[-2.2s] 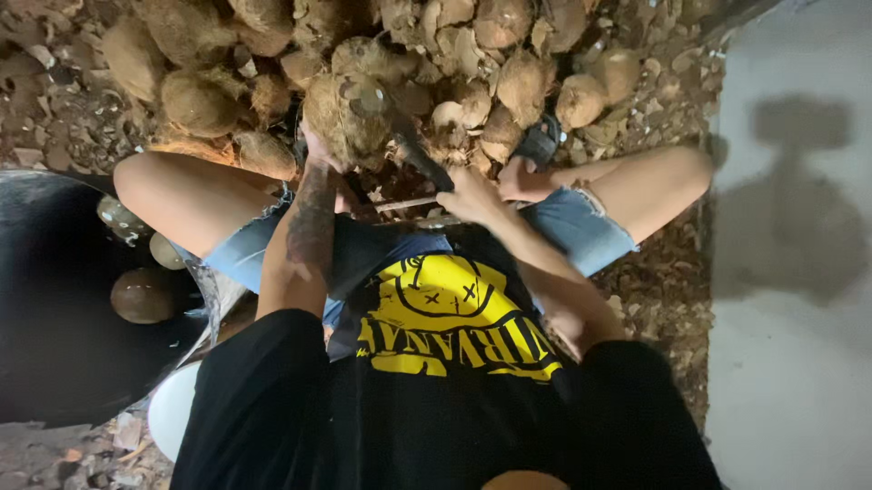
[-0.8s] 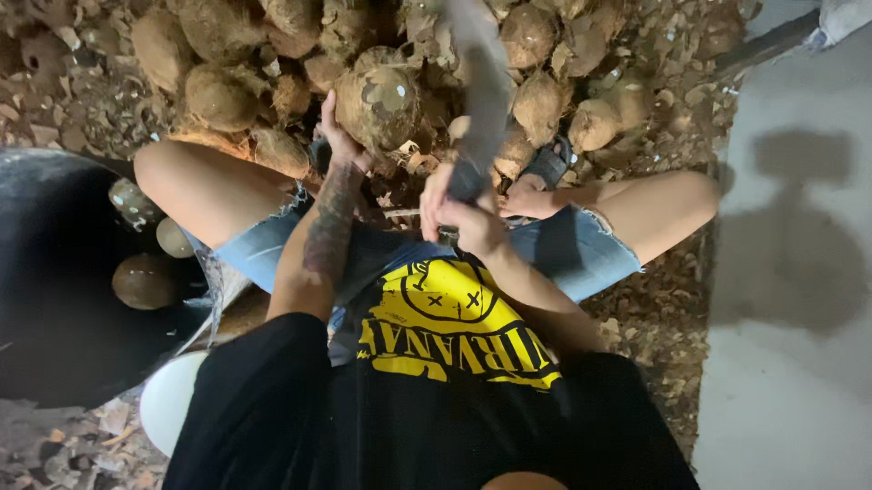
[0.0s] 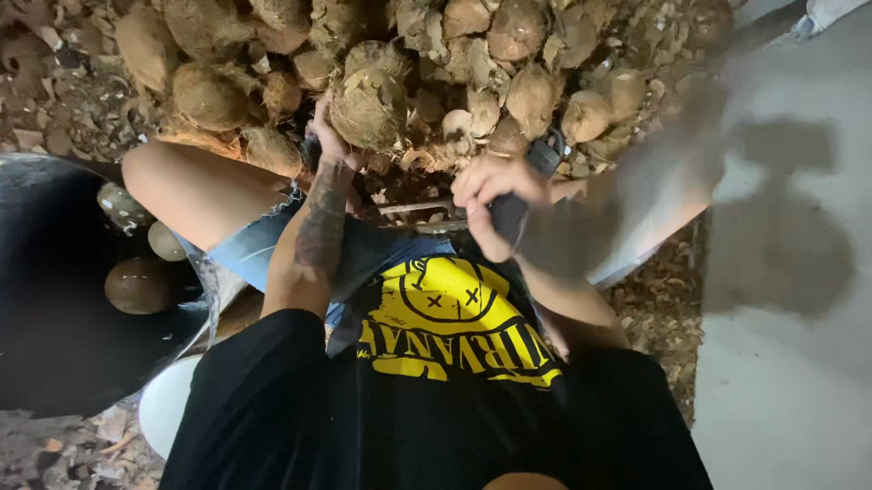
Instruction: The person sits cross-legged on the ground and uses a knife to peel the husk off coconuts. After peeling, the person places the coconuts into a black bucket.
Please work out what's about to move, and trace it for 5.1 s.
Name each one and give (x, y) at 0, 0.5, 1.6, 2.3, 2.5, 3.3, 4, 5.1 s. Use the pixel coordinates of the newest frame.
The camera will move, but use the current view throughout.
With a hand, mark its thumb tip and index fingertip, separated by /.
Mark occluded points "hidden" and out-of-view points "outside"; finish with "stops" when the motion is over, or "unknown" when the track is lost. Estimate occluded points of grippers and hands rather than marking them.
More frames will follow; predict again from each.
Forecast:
curved machete knife: (620, 204) (488, 108) (413, 130) (571, 224) (430, 156) (447, 143) (482, 100) (449, 176)
right hand: (471, 205)/(478, 210) (453, 202)/(458, 212) (440, 207)/(449, 212) (474, 257)/(479, 259) (438, 212)/(440, 217) (454, 215)/(458, 232) (460, 209)/(467, 234) (432, 210)/(436, 228)

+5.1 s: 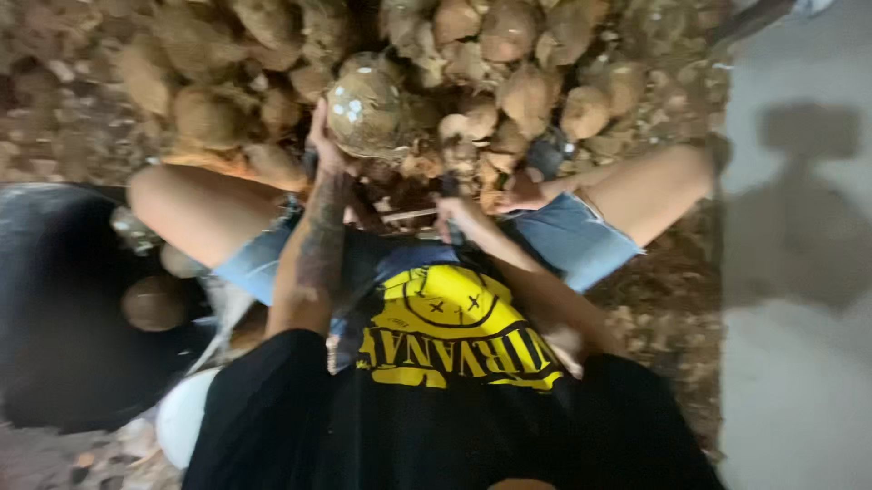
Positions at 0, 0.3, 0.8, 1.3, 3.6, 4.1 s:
curved machete knife: (448, 177) (570, 159) (467, 127) (422, 150) (436, 147) (630, 185)
left hand: (321, 101)/(351, 85) (317, 105)/(354, 85) (303, 92)/(346, 82) (318, 94)/(353, 87) (329, 130)/(352, 95) (317, 97)/(347, 89)
right hand: (434, 212)/(439, 230) (460, 211)/(461, 218) (460, 207)/(463, 225) (443, 223)/(453, 240) (463, 215)/(471, 222) (468, 221)/(465, 222)

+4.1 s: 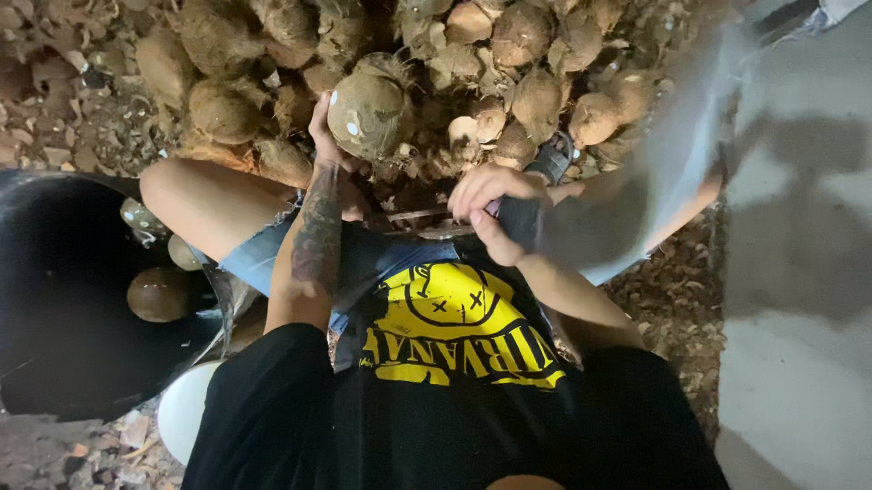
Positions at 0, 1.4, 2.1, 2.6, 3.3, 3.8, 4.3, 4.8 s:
brown coconut: (369, 116) (366, 117) (365, 101) (376, 119) (364, 124) (371, 131) (379, 123) (375, 133)
curved machete knife: (634, 191) (432, 156) (449, 165) (452, 145) (443, 177) (427, 155) (615, 268) (535, 110)
left hand: (326, 93)/(356, 87) (327, 92)/(363, 94) (317, 99)/(352, 86) (339, 99)/(366, 95) (320, 106)/(352, 98) (334, 100)/(367, 102) (343, 105)/(369, 101) (335, 105)/(367, 101)
right hand: (471, 220)/(468, 221) (444, 213)/(457, 225) (439, 205)/(442, 212) (434, 203)/(439, 211) (439, 217)/(447, 230) (443, 205)/(450, 213) (460, 204)/(462, 209) (460, 197)/(464, 211)

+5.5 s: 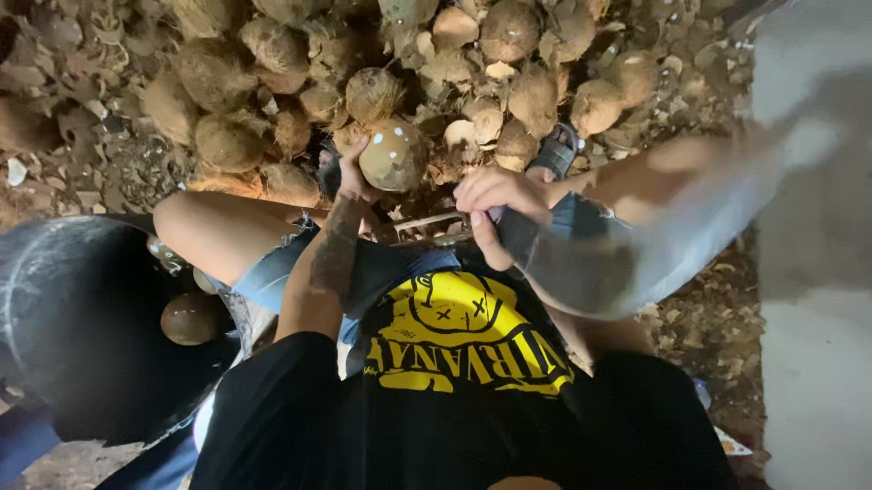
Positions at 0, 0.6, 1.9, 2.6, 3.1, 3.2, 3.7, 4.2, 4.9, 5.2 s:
brown coconut: (392, 155) (357, 127) (368, 137) (368, 135) (369, 142) (367, 130) (370, 142) (377, 144) (362, 127) (373, 137)
curved machete knife: (661, 252) (679, 91) (452, 133) (441, 179) (651, 132) (639, 256) (476, 87) (437, 138) (424, 160) (489, 95)
left hand: (367, 133)/(393, 132) (322, 124)/(348, 108) (332, 124)/(359, 116) (329, 122)/(355, 112) (327, 119)/(357, 109) (332, 123)/(359, 113) (331, 123)/(362, 112) (335, 122)/(365, 111) (320, 115)/(352, 102) (320, 114)/(357, 100)
right hand: (463, 219)/(464, 222) (575, 275)/(571, 287) (437, 218)/(450, 230) (440, 222)/(451, 243) (524, 221)/(494, 202) (460, 209)/(467, 207) (450, 195)/(463, 214) (437, 209)/(453, 243) (440, 219)/(447, 227) (463, 193)/(474, 203)

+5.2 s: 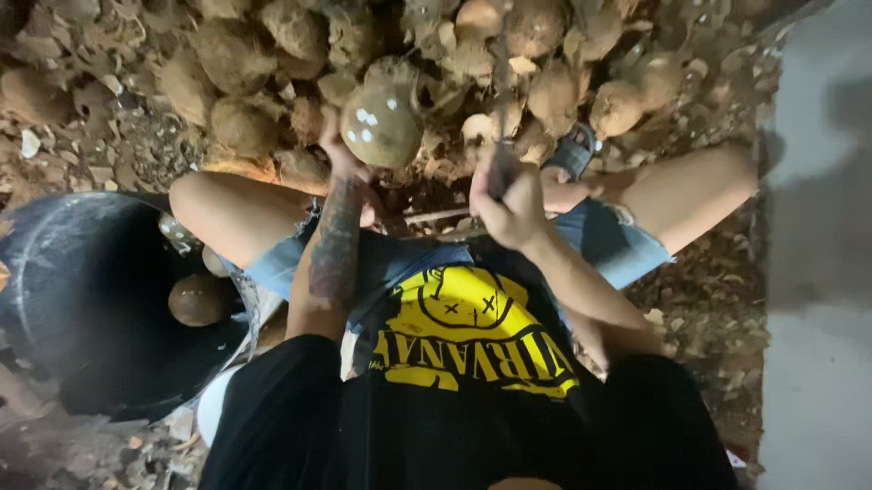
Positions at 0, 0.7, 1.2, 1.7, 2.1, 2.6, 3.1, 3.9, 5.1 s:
brown coconut: (380, 127) (382, 129) (373, 123) (389, 115) (398, 137) (374, 125) (387, 128) (382, 125) (397, 152)
curved machete knife: (501, 88) (495, 101) (477, 137) (443, 152) (505, 188) (504, 82) (454, 114) (426, 179) (493, 47)
left hand: (327, 102)/(365, 88) (343, 107)/(374, 100) (352, 101)/(374, 107) (344, 104)/(383, 99) (358, 111)/(395, 112) (320, 100)/(359, 89) (354, 105)/(378, 102) (344, 105)/(372, 96) (369, 121)/(400, 121)
right hand: (470, 188)/(481, 199) (466, 186)/(472, 203) (472, 188)/(476, 200) (444, 213)/(452, 212) (454, 200)/(462, 202) (481, 176)/(498, 177) (467, 193)/(475, 200) (444, 214)/(453, 184) (460, 115)/(459, 116)

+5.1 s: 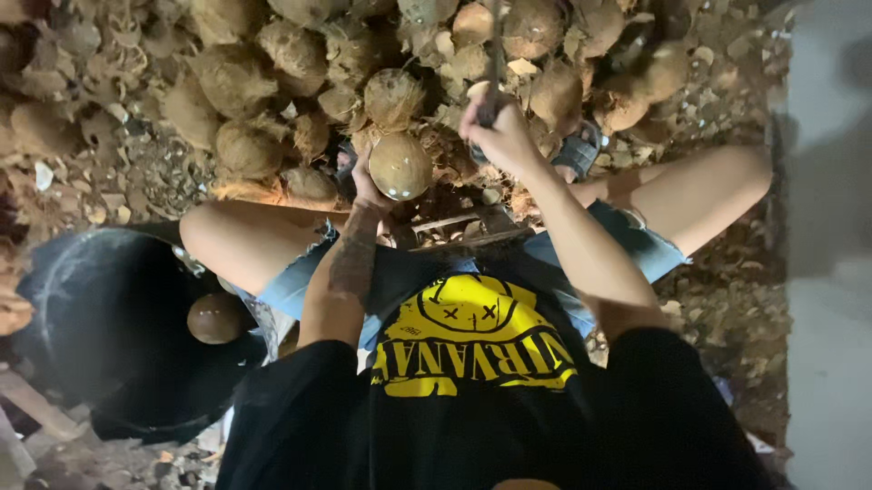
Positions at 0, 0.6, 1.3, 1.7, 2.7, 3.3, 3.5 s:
brown coconut: (401, 166) (390, 151) (187, 163) (110, 331) (150, 269) hidden hidden
curved machete knife: (495, 61) (448, 70) (446, 82) stops
left hand: (372, 137)/(403, 134) (352, 129)/(385, 120) (124, 204)/(157, 149) (65, 379)/(81, 326) (118, 291)/(153, 254) (19, 201)/(73, 198) (84, 126)/(94, 152)
right hand: (463, 129)/(462, 131) (471, 105)/(463, 82) (217, 154)/(188, 112) (65, 311)/(83, 306) (148, 272)/(149, 265) (83, 51)/(79, 54) outside

